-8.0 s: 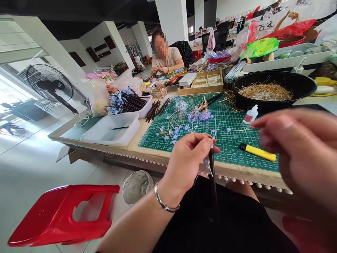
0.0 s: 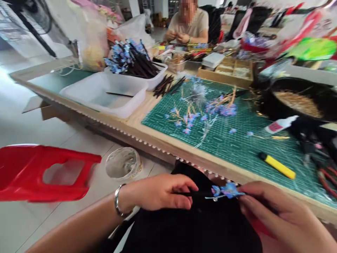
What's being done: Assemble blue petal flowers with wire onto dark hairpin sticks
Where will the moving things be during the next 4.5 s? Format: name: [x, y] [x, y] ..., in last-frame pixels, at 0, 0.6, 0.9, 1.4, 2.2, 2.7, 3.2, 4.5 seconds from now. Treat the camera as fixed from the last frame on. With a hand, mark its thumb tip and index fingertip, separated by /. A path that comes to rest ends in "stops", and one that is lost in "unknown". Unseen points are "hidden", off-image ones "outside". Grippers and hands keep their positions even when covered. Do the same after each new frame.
dark hairpin stick with blue flowers: [203, 193] [220, 170] [226, 174] [223, 178] [222, 175] [233, 174] [230, 172] [230, 165]
yellow lighter with black top: [277, 166] [325, 167] [325, 195] [307, 202] [309, 207] [320, 213] [312, 207] [318, 215]
left hand: [193, 206]/[197, 192] [219, 176]/[218, 187] [223, 180]/[222, 181] [223, 184]/[216, 183] [212, 182]/[218, 176] [212, 174]/[226, 170] [208, 172]/[222, 168] [241, 179]/[238, 171]
right hand: [242, 197]/[238, 196] [290, 165]/[293, 179] [297, 166]/[281, 198] [281, 174]/[278, 201] [282, 175]/[282, 210] [285, 179]/[291, 216] [278, 174]/[288, 213] [272, 180]/[310, 234]

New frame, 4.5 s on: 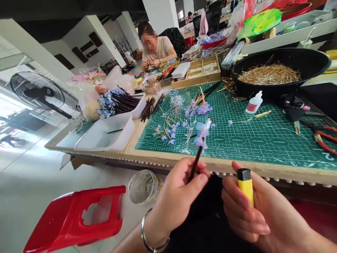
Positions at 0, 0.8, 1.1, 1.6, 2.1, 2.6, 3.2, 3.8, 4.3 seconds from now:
dark hairpin stick with blue flowers: [195, 164] [219, 169] [220, 169] [214, 163] [214, 163] [204, 165] [203, 167] [203, 168] [172, 175]
yellow lighter with black top: [245, 188] [243, 197] [246, 199] [244, 199] [244, 200] [268, 180] [255, 181] [257, 185] [214, 194]
left hand: [204, 174]/[204, 167] [231, 188]/[228, 180] [232, 192]/[229, 181] [234, 197]/[225, 178] [234, 195]/[223, 182] [196, 174]/[203, 170] [188, 175]/[194, 168] [189, 174]/[195, 169] [160, 184]/[164, 178]
right hand: [231, 165]/[251, 208] [230, 170]/[240, 214] [233, 169]/[246, 218] [228, 168]/[229, 201] [229, 170]/[240, 213] [257, 155]/[258, 193] [240, 163]/[248, 190] [245, 171]/[248, 194] [206, 177]/[211, 209]

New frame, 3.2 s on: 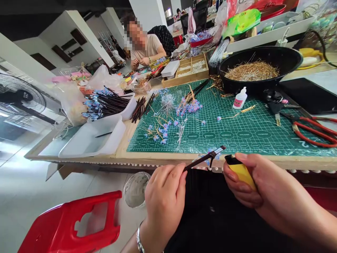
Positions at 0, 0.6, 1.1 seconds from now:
dark hairpin stick with blue flowers: [194, 164] [194, 164] [164, 175]
yellow lighter with black top: [241, 173] [243, 176] [204, 189]
left hand: [180, 172]/[185, 166] [180, 172]/[186, 166] [152, 185]/[155, 178]
right hand: [228, 157]/[235, 181] [232, 164]/[236, 186] [196, 173]/[202, 204]

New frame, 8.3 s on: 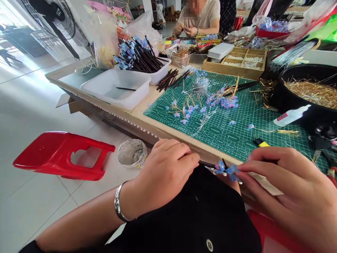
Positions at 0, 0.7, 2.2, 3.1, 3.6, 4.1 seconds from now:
dark hairpin stick with blue flowers: [206, 165] [209, 171] [211, 175] [211, 176] [212, 173] [216, 178]
left hand: [197, 161]/[197, 161] [202, 168]/[199, 167] [206, 171]/[204, 171] [204, 172]/[204, 173] [207, 169]/[206, 168] [210, 172]/[206, 171]
right hand: [245, 174]/[236, 169] [233, 184]/[222, 168] [243, 205]/[235, 190] [255, 214]/[233, 202] [252, 207]/[240, 198] [236, 185]/[237, 184]

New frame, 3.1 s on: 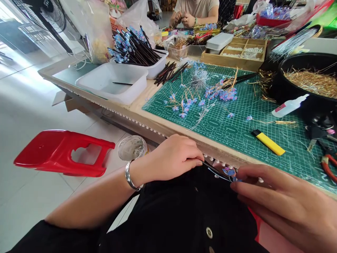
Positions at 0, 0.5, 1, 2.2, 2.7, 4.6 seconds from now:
dark hairpin stick with blue flowers: [210, 167] [211, 164] [214, 168] [222, 181] [224, 180] [124, 77]
left hand: [203, 162]/[203, 163] [206, 159]/[205, 159] [208, 162]/[205, 162] [215, 175]/[211, 174] [217, 176]/[211, 174] [128, 62]/[126, 59]
right hand: [251, 199]/[230, 189] [249, 193]/[237, 185] [233, 173]/[234, 172] [230, 184]/[233, 195] [226, 177]/[236, 187] unknown

